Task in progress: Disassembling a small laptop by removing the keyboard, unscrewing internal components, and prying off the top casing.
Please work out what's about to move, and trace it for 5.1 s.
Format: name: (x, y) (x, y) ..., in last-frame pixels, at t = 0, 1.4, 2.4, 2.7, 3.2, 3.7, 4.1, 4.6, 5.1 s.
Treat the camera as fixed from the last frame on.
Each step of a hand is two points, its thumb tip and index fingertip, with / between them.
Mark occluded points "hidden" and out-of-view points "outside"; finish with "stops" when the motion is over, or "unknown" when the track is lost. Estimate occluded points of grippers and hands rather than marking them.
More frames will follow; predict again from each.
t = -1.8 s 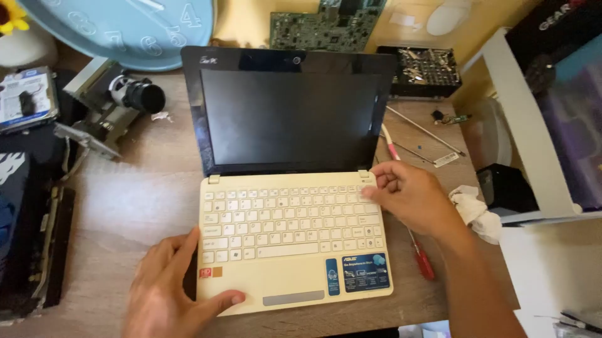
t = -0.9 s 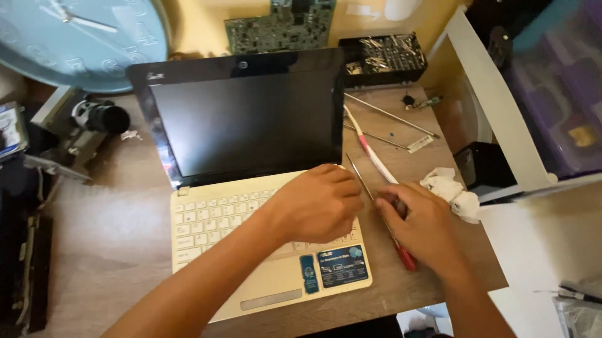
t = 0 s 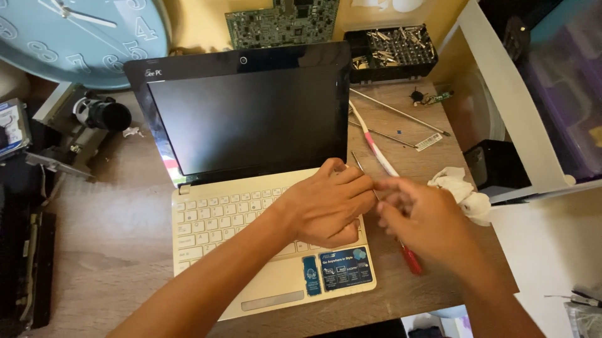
cream keyboard bezel frame: (263, 216) (263, 223) (270, 223) (262, 225) (258, 233) (245, 239) (283, 216) (451, 86) (397, 149)
left hand: (354, 223)/(357, 210) (359, 234)/(370, 218) (359, 248)/(363, 241) (359, 244)/(372, 239) (248, 185)/(254, 180) (198, 189)/(194, 207) (130, 241)/(146, 218) (150, 263)/(155, 242) (152, 270)/(160, 248)
right hand: (383, 213)/(372, 191) (369, 281)/(376, 244) (350, 297)/(368, 257) (399, 251)/(391, 227) (352, 177)/(345, 170) (356, 178)/(346, 182) (380, 164)/(367, 155) (532, 150)/(518, 149) (463, 189)/(473, 181)

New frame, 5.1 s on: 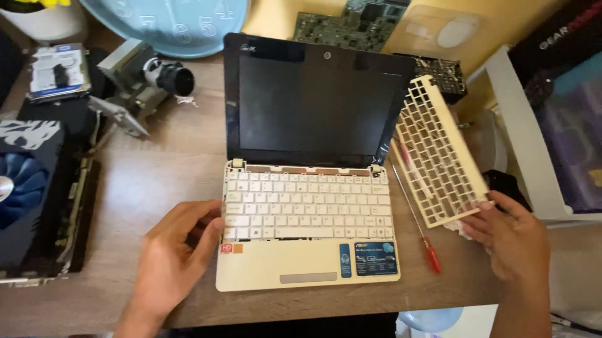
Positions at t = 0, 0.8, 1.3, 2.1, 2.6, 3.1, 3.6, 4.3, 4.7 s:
cream keyboard bezel frame: (437, 155) (433, 172) stops
white laptop keyboard: (309, 206) (307, 204) (363, 148) (364, 212) (359, 145) (338, 135) (335, 145) (541, 89) (449, 150)
left hand: (219, 223)/(223, 205) (219, 227)/(223, 203) (209, 222)/(222, 199) (219, 225)/(225, 206) (291, 227)/(280, 211) (291, 225)/(281, 222) (292, 220)/(281, 225) (284, 212)/(284, 198) (278, 211)/(282, 202)
right hand: (482, 200)/(488, 196) (362, 231)/(357, 165) (435, 179)/(437, 166) (412, 208)/(405, 184) (422, 157)/(422, 145) (412, 144)/(414, 131) (406, 159)/(408, 148) (569, 135)/(566, 98) (485, 175)/(487, 169)

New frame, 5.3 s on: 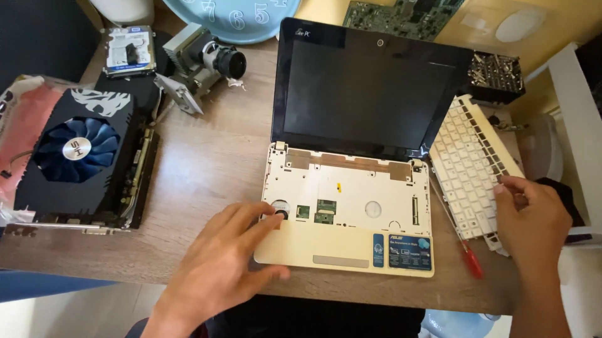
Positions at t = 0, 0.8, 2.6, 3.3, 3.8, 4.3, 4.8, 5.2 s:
white laptop keyboard: (470, 171) (475, 151) stops
red-handled screwdriver: (456, 230) (456, 230) hidden (514, 132) (512, 133) (509, 134) (503, 130) (513, 139)
left hand: (290, 274)/(279, 221) (288, 273)/(277, 221) (276, 284)/(274, 232) (275, 263)/(273, 240) stops
right hand: (501, 190)/(502, 182) (344, 276)/(356, 229) outside (570, 100)/(587, 85) (566, 105)/(586, 87) (564, 108)/(578, 88) (523, 104)/(550, 102) (565, 124)/(583, 97)

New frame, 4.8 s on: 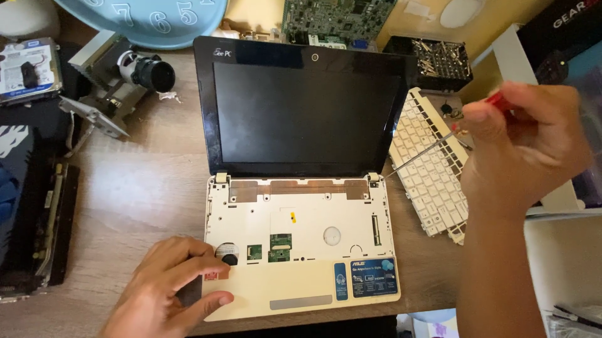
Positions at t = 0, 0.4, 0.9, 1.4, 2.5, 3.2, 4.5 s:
red-handled screwdriver: (453, 133) (464, 140) (453, 137) (451, 132) (460, 141) (462, 136) (502, 137)
left hand: (231, 298)/(226, 273) (234, 296)/(225, 271) (234, 293)/(227, 270) (233, 294)/(225, 270) (363, 181)/(367, 186) (365, 182)/(375, 184) (360, 178)/(369, 181)
right hand: (471, 104)/(498, 101) (514, 124)/(529, 92) (503, 119)/(521, 88) (508, 110)/(520, 82) (533, 124)/(529, 83) (522, 120)/(491, 89) (567, 124)/(554, 90)

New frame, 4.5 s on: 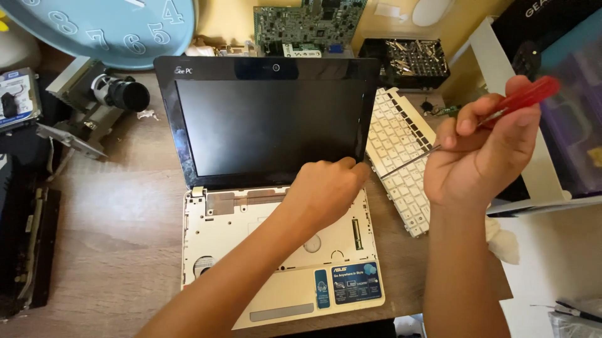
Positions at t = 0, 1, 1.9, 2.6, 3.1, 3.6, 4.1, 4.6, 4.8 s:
red-handled screwdriver: (466, 133) (465, 131) (445, 137) (439, 138) (440, 138) (431, 134) (426, 132) stops
left hand: (339, 182)/(348, 184) (344, 180)/(355, 178) (345, 178)/(347, 182) (345, 177)/(341, 186) (340, 179)/(340, 186) (344, 177)/(341, 186) (345, 181)/(342, 186) (351, 181)/(352, 184) (352, 179)/(350, 185)
right hand: (524, 116)/(513, 82) (526, 112)/(507, 83) (497, 119)/(485, 96) (489, 122)/(477, 97) (491, 122)/(480, 96) (469, 118)/(458, 92) (460, 115)/(441, 84) (448, 115)/(445, 95) (456, 112)/(448, 93)

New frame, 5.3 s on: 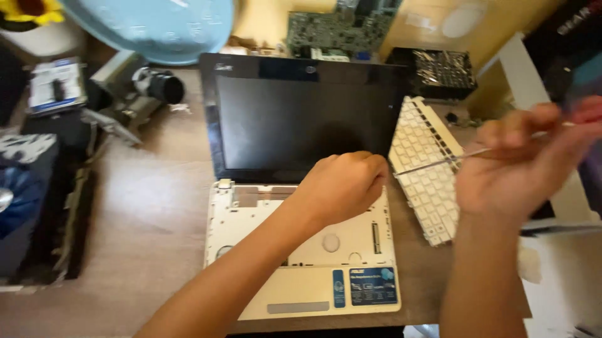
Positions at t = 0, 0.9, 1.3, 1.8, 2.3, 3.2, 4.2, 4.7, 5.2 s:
red-handled screwdriver: (499, 147) (398, 146) (224, 135) (199, 136) (184, 153) (178, 159) (134, 122) (159, 128) (146, 155)
left hand: (372, 178)/(369, 186) (168, 219)/(173, 214) (167, 226)/(169, 221) (201, 265)/(182, 289) (200, 264)/(187, 286) (202, 264)/(188, 285) (204, 264)/(200, 281) (195, 253)/(190, 268) (226, 246)/(200, 202)
right hand: (581, 138)/(581, 109) (417, 139)/(423, 108) (229, 127)/(238, 97) (196, 131)/(213, 103) (188, 156)/(188, 130) (178, 161)/(179, 134) (133, 117)/(118, 82) (147, 91)/(138, 75) (134, 130)/(120, 115)

